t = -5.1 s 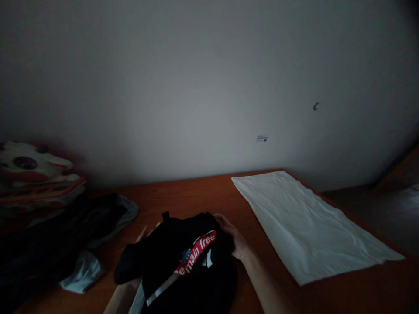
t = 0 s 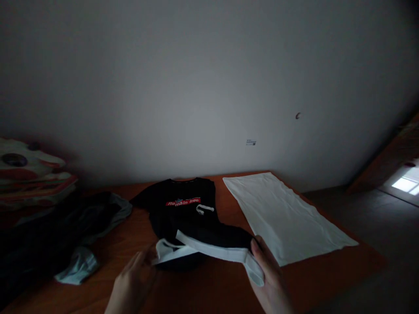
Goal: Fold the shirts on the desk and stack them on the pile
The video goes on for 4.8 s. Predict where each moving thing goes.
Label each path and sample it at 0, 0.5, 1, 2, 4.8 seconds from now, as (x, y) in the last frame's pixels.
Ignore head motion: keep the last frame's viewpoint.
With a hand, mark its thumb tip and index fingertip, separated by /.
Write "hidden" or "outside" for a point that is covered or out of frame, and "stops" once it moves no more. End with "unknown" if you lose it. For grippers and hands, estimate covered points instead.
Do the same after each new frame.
black T-shirt with red logo and white trim: (189, 223) (191, 234) (191, 233) (194, 227) (191, 238)
right hand: (252, 245)/(243, 248) (247, 266)/(251, 269) (230, 263)/(231, 265) (205, 204)/(216, 208) (236, 209)/(234, 207)

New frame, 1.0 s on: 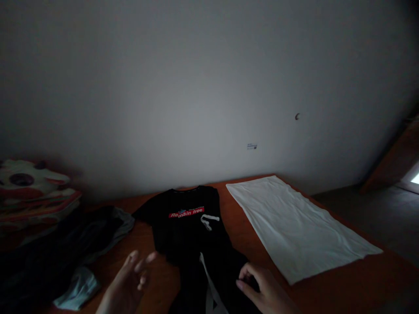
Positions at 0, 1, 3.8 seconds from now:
right hand: (239, 280)/(240, 282) (209, 213)/(220, 217) (242, 217)/(239, 215)

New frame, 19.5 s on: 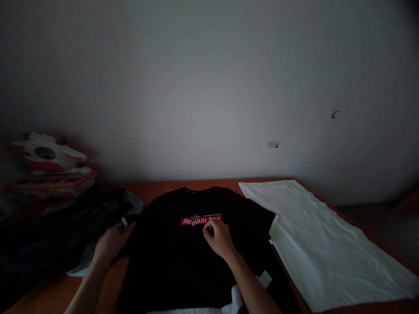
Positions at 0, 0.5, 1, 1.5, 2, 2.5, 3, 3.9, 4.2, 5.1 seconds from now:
black T-shirt with red logo and white trim: (202, 255) (202, 255) (204, 256) (203, 257) (205, 256) (205, 254) (203, 252) (202, 251) (202, 251) (198, 246)
left hand: (134, 222)/(128, 230) (151, 202)/(153, 199) (147, 264)/(160, 241) (138, 259)/(152, 250) (173, 219)/(175, 211) (171, 214)/(175, 207) (180, 221)/(181, 213) (189, 224)/(189, 214) (191, 222)/(189, 212) (216, 210)/(214, 211)
right hand: (206, 229)/(205, 231) (207, 228)/(205, 229) (204, 226)/(203, 225) (190, 220)/(192, 218) (179, 249)/(178, 234) (173, 255)/(176, 234) (204, 220)/(202, 217) (265, 218)/(269, 218) (254, 202)/(256, 199) (257, 241)/(250, 228)

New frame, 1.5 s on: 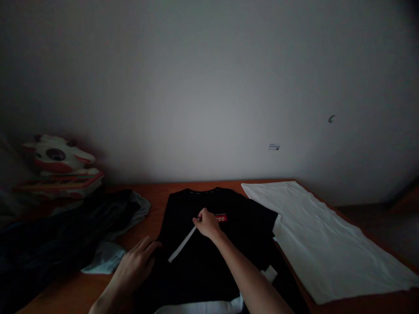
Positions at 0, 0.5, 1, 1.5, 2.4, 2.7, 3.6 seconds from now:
black T-shirt with red logo and white trim: (211, 255) (213, 254) (212, 252) (210, 250) (208, 249) (209, 249) (205, 244)
left hand: (148, 256)/(162, 248) (180, 218)/(181, 211) (177, 214)/(181, 207) (187, 221)/(187, 213) (195, 224)/(194, 214) (197, 221)/(194, 212) (221, 210)/(218, 211)
right hand: (196, 219)/(198, 217) (188, 246)/(186, 233) (183, 251)/(185, 232) (210, 219)/(209, 216) (268, 217)/(272, 217) (258, 202)/(259, 199) (261, 239)/(254, 226)

